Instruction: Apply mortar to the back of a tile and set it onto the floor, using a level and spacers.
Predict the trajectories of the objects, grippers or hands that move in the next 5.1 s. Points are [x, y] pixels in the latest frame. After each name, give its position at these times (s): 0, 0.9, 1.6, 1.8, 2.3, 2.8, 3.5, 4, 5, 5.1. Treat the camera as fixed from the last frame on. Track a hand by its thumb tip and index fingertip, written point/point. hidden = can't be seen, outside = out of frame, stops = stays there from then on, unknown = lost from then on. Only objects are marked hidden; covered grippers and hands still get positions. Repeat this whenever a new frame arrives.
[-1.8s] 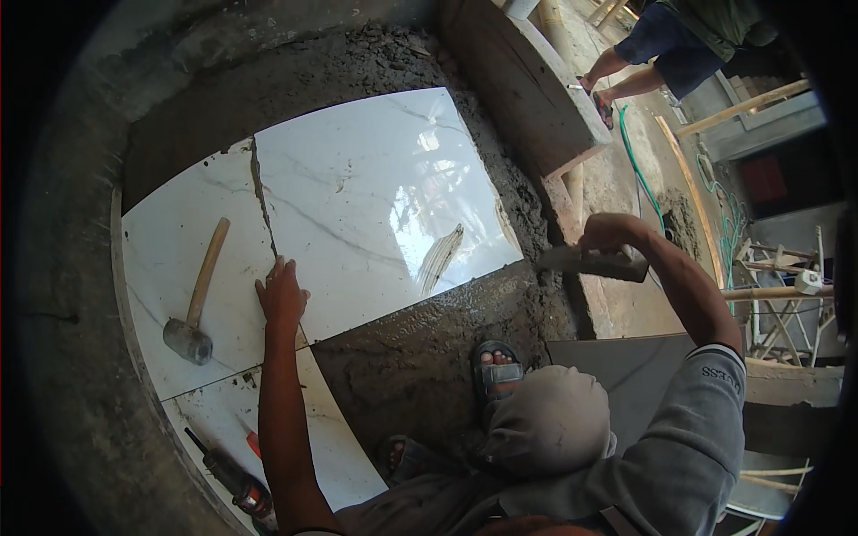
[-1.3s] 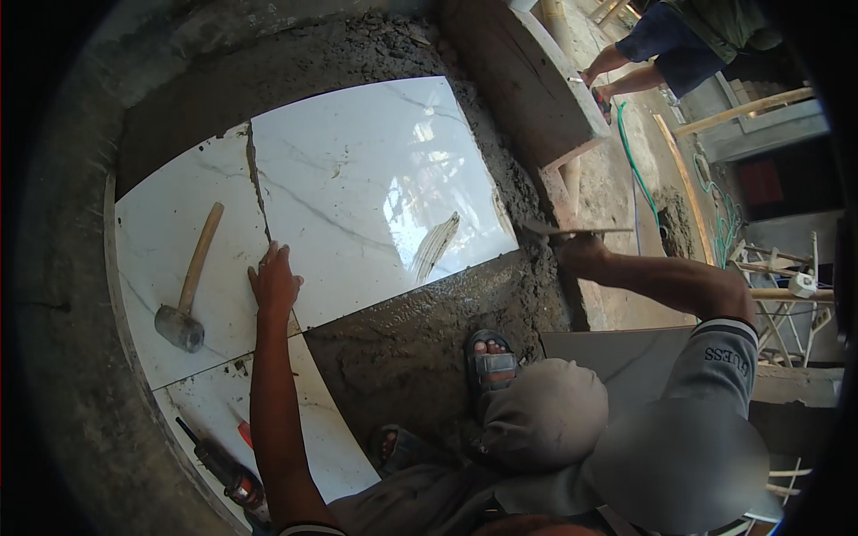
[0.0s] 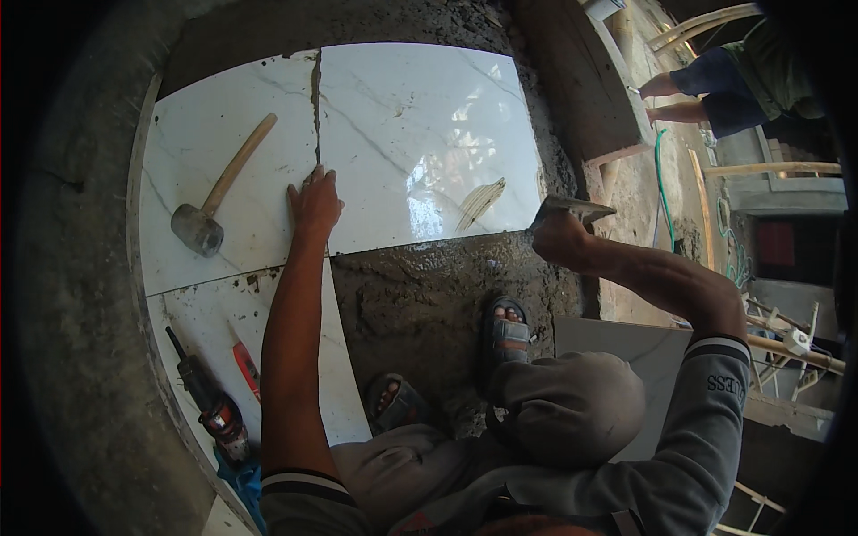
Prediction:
steel mortar trowel: [570, 209] [469, 238] [525, 256] [487, 229] [540, 233] [578, 226] [592, 242] [547, 260] [487, 276] [493, 270]
left hand: [338, 204]/[329, 172] [332, 191]/[333, 183] [328, 195]/[332, 189] [329, 195]/[332, 187] [335, 207]/[332, 181] [333, 211]/[330, 185] stops
right hand: [551, 250]/[555, 248] [479, 263]/[471, 249] [533, 266]/[505, 246] [514, 248]/[492, 231] [557, 247]/[539, 233] [592, 242]/[578, 229] [599, 264]/[597, 257] [554, 277]/[547, 265] [500, 296]/[502, 290] [502, 294]/[505, 291]

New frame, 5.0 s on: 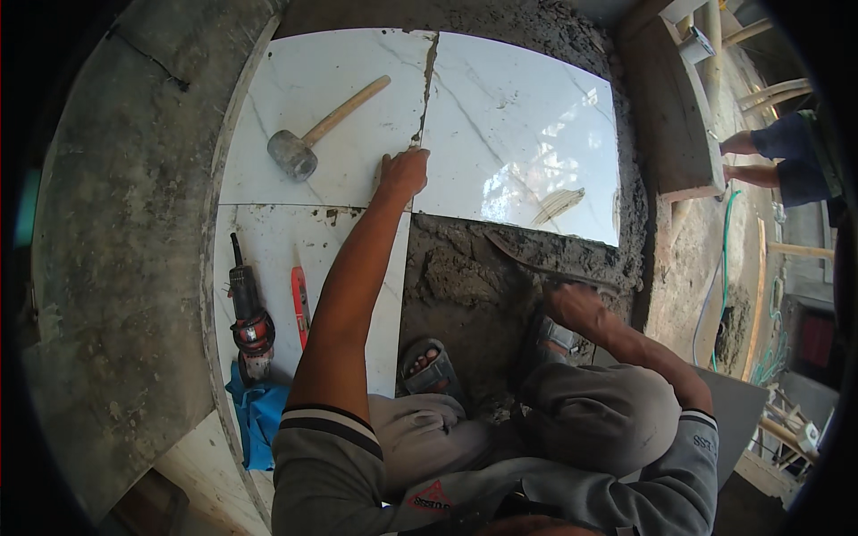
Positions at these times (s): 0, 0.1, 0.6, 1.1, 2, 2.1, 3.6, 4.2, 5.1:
steel mortar trowel: [550, 272] [556, 268] [527, 253] [504, 254] [503, 236] [508, 236] [688, 274] [661, 283] [614, 301]
left hand: [416, 171]/[423, 153] [417, 172]/[422, 153] [414, 178]/[418, 156] [413, 181]/[416, 158] [408, 180]/[412, 160] [407, 181]/[412, 160] [415, 180]/[415, 157] [415, 180]/[416, 158] [421, 189]/[416, 167]
right hand: [557, 294]/[559, 289] [559, 293]/[563, 291] [548, 287]/[544, 280] [523, 272]/[519, 261] [513, 259]/[506, 252] [518, 257]/[512, 249] [677, 289]/[680, 292] [652, 305]/[651, 306] [618, 265]/[636, 247]

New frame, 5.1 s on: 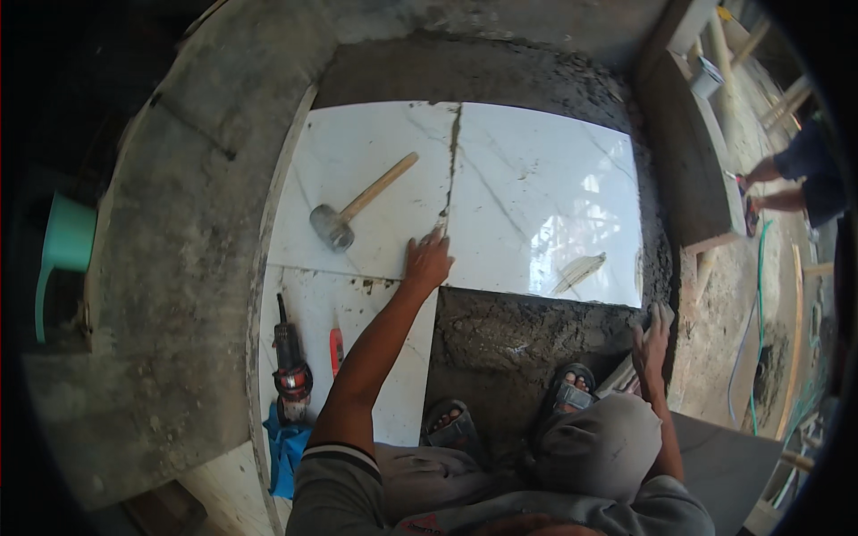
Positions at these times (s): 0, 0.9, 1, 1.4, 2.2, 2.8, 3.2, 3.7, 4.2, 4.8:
red spirit level: [337, 354] [337, 354] [337, 354] [337, 354] [337, 354] [337, 354] [337, 354] [337, 354] [337, 354] [372, 281]
left hand: [450, 260]/[446, 239] [521, 249]/[514, 218] [526, 248]/[517, 214] [525, 253]/[514, 217] [516, 257]/[508, 220] [517, 258]/[508, 221] [519, 258]/[511, 220] [526, 251]/[515, 215] [343, 365]/[321, 360] [367, 309]/[355, 301]
right hand: [640, 326]/[658, 306] [599, 227]/[609, 215] [598, 229]/[608, 215] unknown

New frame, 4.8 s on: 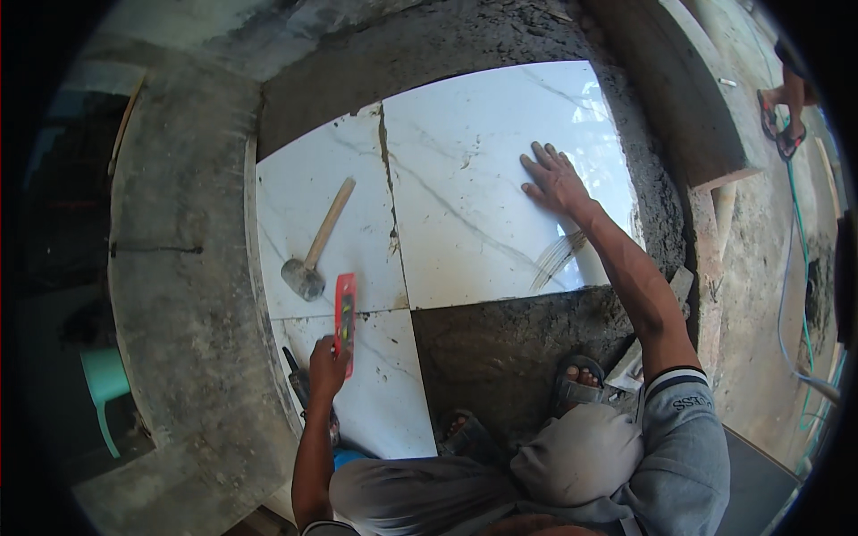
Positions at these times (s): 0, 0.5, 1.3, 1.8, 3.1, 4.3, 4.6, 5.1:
red spirit level: [345, 324] [495, 127] [496, 118] stops
left hand: [350, 349]/[340, 342] [462, 143]/[459, 132] [433, 210]/[413, 179] [424, 218]/[407, 190] [446, 126]/[437, 121] [446, 129]/[440, 119] [446, 140]/[428, 119] [420, 264]/[398, 230]
right hand: [531, 183]/[528, 155] [548, 184]/[548, 160] [549, 185]/[549, 160] [552, 180]/[554, 155] stops

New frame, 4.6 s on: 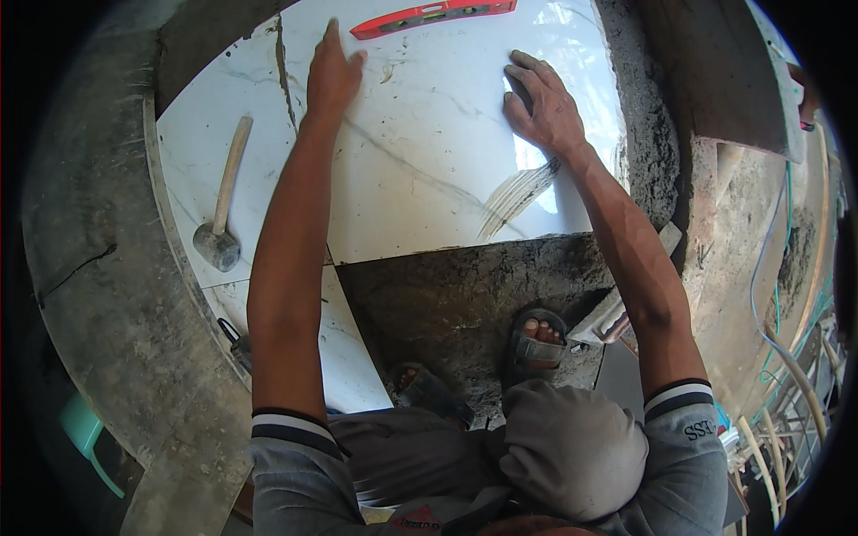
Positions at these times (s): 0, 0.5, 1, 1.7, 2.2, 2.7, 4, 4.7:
red spirit level: [433, 13] [433, 13] [426, 15] outside outside outside outside outside
left hand: [363, 47]/[339, 24] [342, 206]/[310, 168] [337, 205]/[287, 179] unknown
right hand: [514, 96]/[514, 68] [516, 91]/[516, 65] [479, 15]/outside [441, 7]/outside outside outside [545, 5]/outside outside

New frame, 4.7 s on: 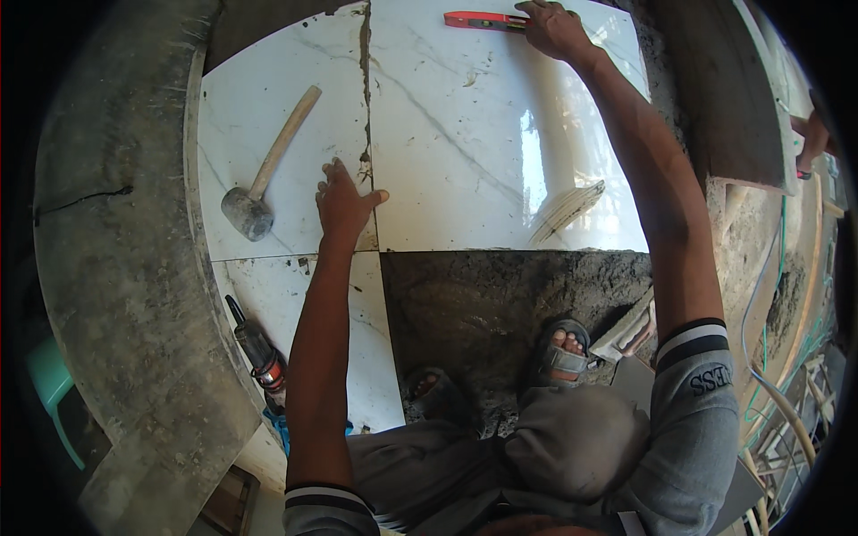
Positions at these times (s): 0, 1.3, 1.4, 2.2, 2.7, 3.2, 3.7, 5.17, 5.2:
red spirit level: [504, 21] [439, 243] [422, 245] [318, 316] [307, 332] stops
left hand: [382, 194]/[332, 159] [423, 280]/[414, 249] [403, 278]/[394, 257] [319, 345]/[304, 338] [347, 308]/[347, 295] [409, 235]/[414, 238] [404, 227]/[411, 234] [389, 227]/[412, 236] [388, 227]/[412, 236]
right hand: [530, 28]/[528, 7] [447, 263]/[435, 250] [434, 269]/[414, 254] [597, 207]/[598, 200] [656, 240]/[657, 225] [649, 241]/[655, 230] [649, 240]/[649, 236] [652, 228]/[652, 234] [652, 227]/[652, 232]

